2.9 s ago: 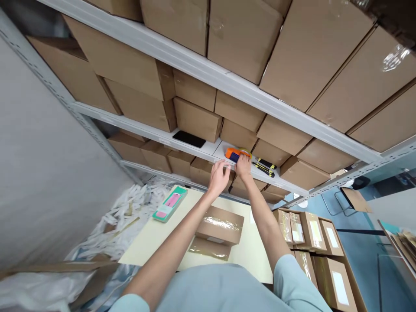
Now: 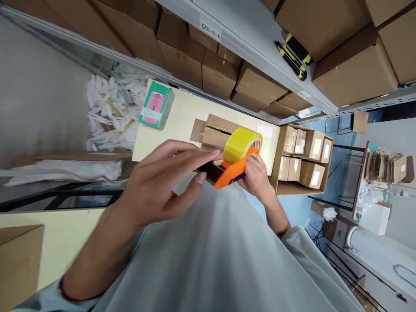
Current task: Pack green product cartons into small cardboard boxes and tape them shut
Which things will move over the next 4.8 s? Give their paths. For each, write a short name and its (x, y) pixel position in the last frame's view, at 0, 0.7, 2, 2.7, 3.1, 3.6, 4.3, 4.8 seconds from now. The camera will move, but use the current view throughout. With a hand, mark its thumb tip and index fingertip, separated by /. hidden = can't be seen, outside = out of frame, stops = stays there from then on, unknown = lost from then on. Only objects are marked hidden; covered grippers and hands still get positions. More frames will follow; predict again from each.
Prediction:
orange and blue tape dispenser: (233, 161) (238, 159) (230, 165) (235, 137) (230, 136) (227, 138) (231, 139) (272, 148)
right hand: (231, 170)/(234, 172) (231, 168)/(235, 168) (225, 177)/(229, 174) (230, 138)/(245, 143) (222, 135)/(239, 142) (219, 139)/(239, 143) (222, 140)/(236, 144) (266, 151)/(273, 156)

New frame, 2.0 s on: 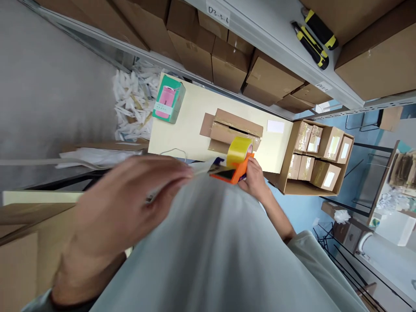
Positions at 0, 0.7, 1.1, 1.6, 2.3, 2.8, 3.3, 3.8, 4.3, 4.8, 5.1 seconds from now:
orange and blue tape dispenser: (237, 163) (242, 133) (237, 132) (234, 134) (240, 135) (283, 147) (270, 145) (272, 145) (269, 2) outside outside
right hand: (231, 175)/(235, 172) (236, 136)/(253, 141) (229, 132)/(247, 139) (226, 135)/(247, 140) (229, 137)/(244, 141) (275, 150)/(283, 155) (263, 148)/(271, 149) (269, 144)/(273, 147) (276, 38)/(276, 18) outside (262, 102)/(273, 87)

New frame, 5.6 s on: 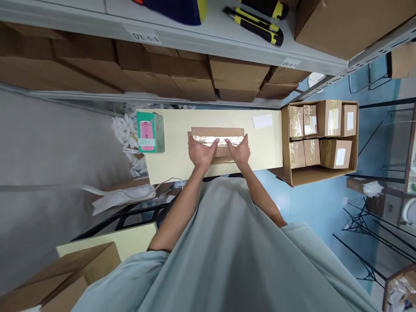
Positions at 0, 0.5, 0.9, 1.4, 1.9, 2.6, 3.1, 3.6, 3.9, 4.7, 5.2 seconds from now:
small cardboard box: (218, 143) (218, 144) (212, 127) (214, 141) (209, 139) (211, 143) (214, 143) (213, 141) (206, 135) (208, 143) (170, 193)
left hand: (217, 140)/(196, 135) (199, 140)/(193, 135) (185, 148)/(185, 141) (189, 141)/(187, 133) (189, 151)/(187, 149) (201, 158)/(200, 160) (205, 162)/(202, 159) (208, 159)/(203, 158) (200, 154)/(196, 153) (194, 164)/(196, 159) (177, 216)/(174, 213)
right hand: (228, 138)/(246, 134) (242, 139)/(244, 134) (240, 146)/(245, 138) (237, 136)/(240, 134) (242, 147)/(239, 147) (221, 137)/(222, 126) (246, 141)/(241, 133) (240, 149)/(239, 140) (234, 141)/(234, 132) (233, 149)/(236, 138) (196, 176)/(189, 166)

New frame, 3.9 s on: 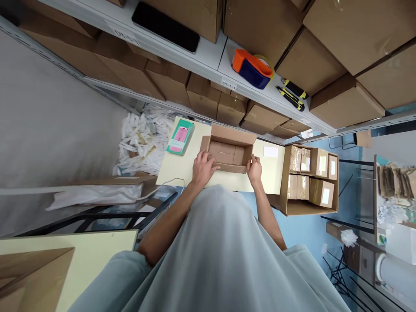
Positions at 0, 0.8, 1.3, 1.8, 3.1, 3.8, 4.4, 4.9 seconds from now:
small cardboard box: (229, 152) (229, 158) (182, 195) (73, 310) outside stops
left hand: (221, 166)/(217, 164) (212, 173)/(215, 169) (179, 222)/(178, 219) outside outside outside outside outside
right hand: (250, 162)/(250, 155) (247, 168)/(251, 160) (212, 185)/(207, 175) (117, 260)/(105, 250) outside outside outside outside

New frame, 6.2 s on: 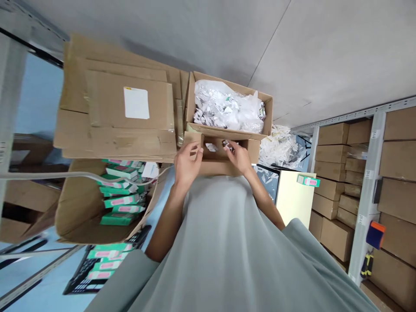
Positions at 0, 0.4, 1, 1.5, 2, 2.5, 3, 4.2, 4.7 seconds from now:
small cardboard box: (220, 153) (223, 154) (249, 178) (289, 209) (301, 217) (298, 214) stops
green and pink product carton: (309, 181) (309, 181) (309, 181) (309, 181) (309, 181) (308, 183) (317, 183) (297, 214) (297, 212)
crumpled white paper wad: (236, 152) (236, 152) (259, 185) (291, 217) (304, 228) (305, 223) (305, 223) hidden hidden
crumpled white paper wad: (227, 145) (227, 146) (254, 173) (292, 205) (305, 215) (305, 210) (305, 210) hidden hidden
crumpled white paper wad: (211, 147) (211, 147) (246, 175) (293, 206) (304, 212) (300, 204) (300, 204) hidden hidden
left hand: (200, 150)/(200, 143) (200, 153)/(193, 141) (232, 165)/(235, 151) (283, 193)/(288, 183) (300, 204)/(306, 196) (304, 187)/(305, 178) (310, 186)/(315, 176) (298, 207)/(299, 207) (297, 200)/(303, 191)
right hand: (226, 148)/(226, 143) (246, 158)/(254, 153) (263, 194)/(267, 193) (290, 225)/(291, 226) (298, 233)/(297, 234) (303, 239)/(299, 241) (315, 243)/(309, 242) (297, 224)/(299, 219) (293, 229)/(293, 232)

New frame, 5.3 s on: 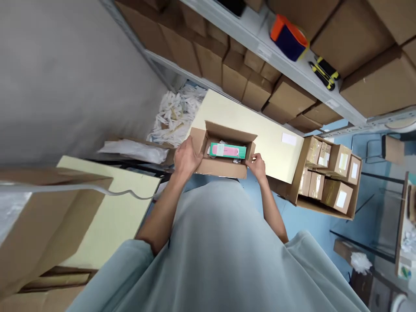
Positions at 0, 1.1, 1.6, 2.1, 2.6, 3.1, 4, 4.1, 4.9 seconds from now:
small cardboard box: (226, 152) (49, 260) (63, 255) (44, 266) outside outside outside outside (32, 281)
green and pink product carton: (227, 151) (20, 273) outside outside outside outside outside outside (41, 271)
crumpled white paper wad: hidden hidden hidden hidden (13, 289) outside outside outside (29, 288)
crumpled white paper wad: hidden hidden hidden hidden hidden outside (35, 243) (45, 238) (86, 234)
left hand: (200, 153)/(191, 136) (31, 302)/outside outside unknown
right hand: (247, 161)/(252, 157) (107, 204)/(101, 200) (105, 207)/(103, 202) (93, 206)/(92, 199) (36, 243)/(39, 237) outside (51, 241)/(43, 237) (62, 239)/(52, 236) (99, 210)/(115, 206)

